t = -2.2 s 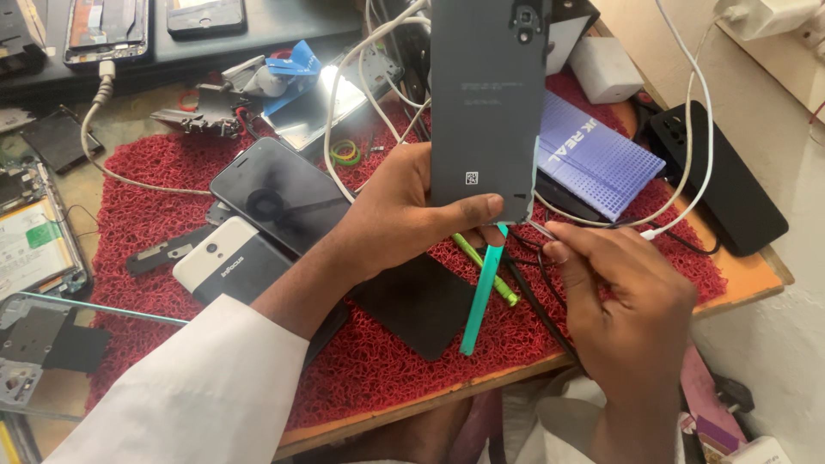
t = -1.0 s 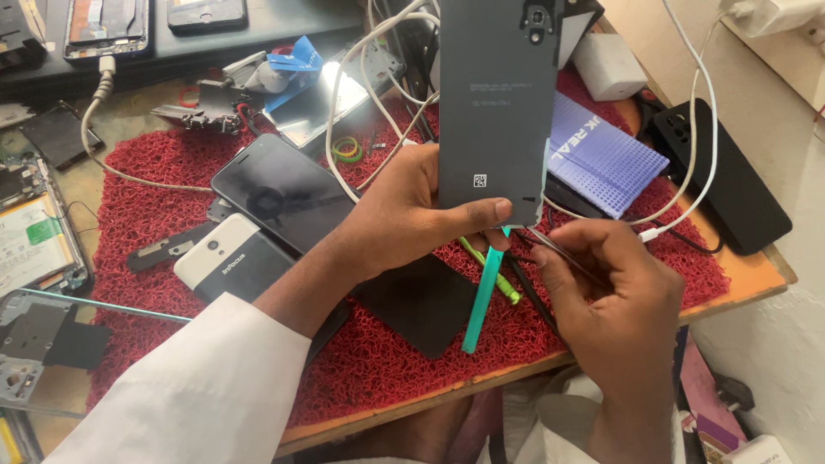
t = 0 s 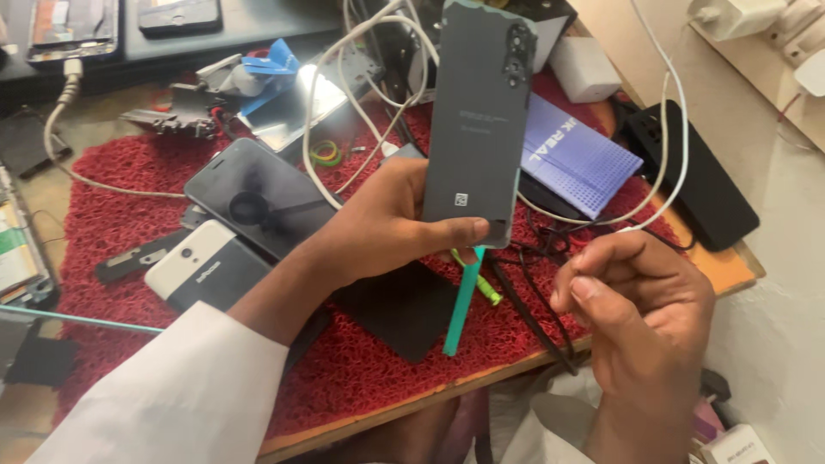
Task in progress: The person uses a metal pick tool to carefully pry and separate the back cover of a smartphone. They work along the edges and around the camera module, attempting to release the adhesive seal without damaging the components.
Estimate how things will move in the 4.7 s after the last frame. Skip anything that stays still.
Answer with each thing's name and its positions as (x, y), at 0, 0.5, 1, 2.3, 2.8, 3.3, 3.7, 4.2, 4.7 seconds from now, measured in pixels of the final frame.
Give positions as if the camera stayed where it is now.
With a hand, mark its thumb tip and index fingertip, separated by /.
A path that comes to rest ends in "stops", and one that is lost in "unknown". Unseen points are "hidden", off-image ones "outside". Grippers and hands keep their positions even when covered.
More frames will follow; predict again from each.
dark gray smartphone back cover: (477, 125) (482, 131) (489, 137) stops
metal tweezers: (580, 268) (601, 287) (627, 309) (641, 299) hidden hidden hidden hidden hidden
left hand: (483, 233)/(485, 221) (482, 237)/(481, 227) (488, 243)/(486, 233) (486, 247)/(486, 230) stops
right hand: (587, 287)/(585, 275) (655, 327)/(649, 311) (648, 320)/(639, 287) (678, 313)/(651, 278) (676, 344)/(668, 328) (667, 330)/(662, 314) (676, 322)/(673, 304) (644, 309)/(646, 286) (664, 317)/(652, 304)

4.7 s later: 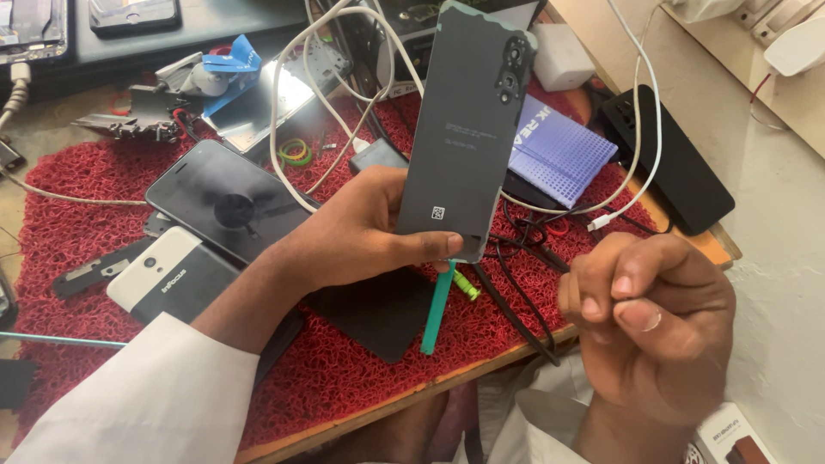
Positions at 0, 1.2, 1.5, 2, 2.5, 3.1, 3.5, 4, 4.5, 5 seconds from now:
dark gray smartphone back cover: (464, 134) (468, 136) (471, 140) (493, 146) (496, 239) (393, 149) (314, 132) (346, 127) (359, 117) (373, 117)
metal tweezers: hidden (594, 265) (590, 255) (583, 242) (679, 250) (525, 228) (400, 292) (397, 284) (392, 281) (389, 278)
teal plastic pry tool: (441, 293) (441, 293) (441, 293) (441, 293) (441, 293) (441, 293) (439, 253) (398, 269) stops
left hand: (458, 247)/(465, 219) (459, 249)/(465, 223) (460, 250)/(469, 226) (463, 261)/(470, 240) (429, 234)/(462, 196) (396, 124)/(480, 100) (196, 54)/(394, 83) (234, 55)/(424, 108) (254, 77)/(446, 121) (274, 81)/(450, 115)
right hand: (637, 309)/(625, 296) (566, 272)/(583, 260) (571, 248)/(582, 232) (550, 235)/(546, 226) (604, 237)/(616, 178) (500, 247)/(516, 201) (407, 320)/(404, 279) (396, 318)/(394, 264) (394, 318)/(392, 263) (387, 313)/(388, 264)

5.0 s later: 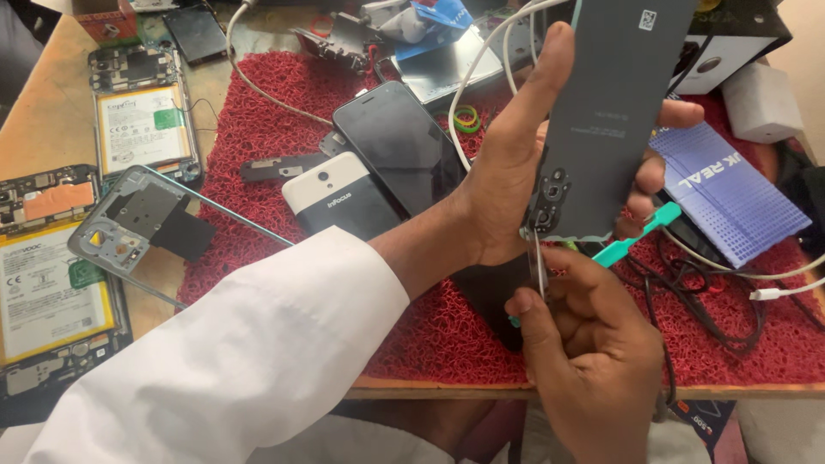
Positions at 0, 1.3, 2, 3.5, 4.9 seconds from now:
dark gray smartphone back cover: (608, 106) (599, 114) (580, 104) (612, 152) (614, 131)
metal tweezers: (539, 266) (544, 263) (546, 257) (741, 278) (694, 258)
left hand: (545, 44)/(679, 126) (531, 58)/(668, 113) (521, 47)/(639, 78) (636, 210)/(660, 98) (628, 178)/(654, 185)
right hand: (527, 298)/(541, 252) (531, 288)/(552, 265) (545, 284)/(560, 261) (711, 272)/(707, 246) (695, 267)/(720, 244)

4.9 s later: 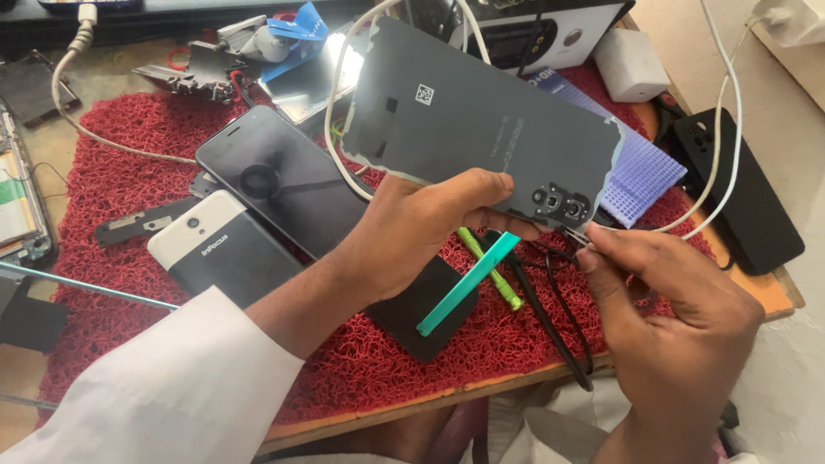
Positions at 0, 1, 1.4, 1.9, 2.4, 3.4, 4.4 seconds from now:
metal tweezers: (583, 240) (570, 238) (584, 247) (577, 246) (570, 252) (576, 257) (586, 257)
left hand: (501, 173)/(531, 174) (498, 160)/(523, 161) (498, 161)/(519, 162) (498, 155)/(524, 170) (493, 163)/(517, 184) (518, 175)/(521, 171) (520, 175)/(524, 169)
right hand: (585, 248)/(602, 222) (577, 244)/(583, 228) (571, 243)/(592, 231) (572, 250)/(592, 239) (565, 253)/(580, 244) (562, 258)/(571, 233) (567, 253)/(582, 232)

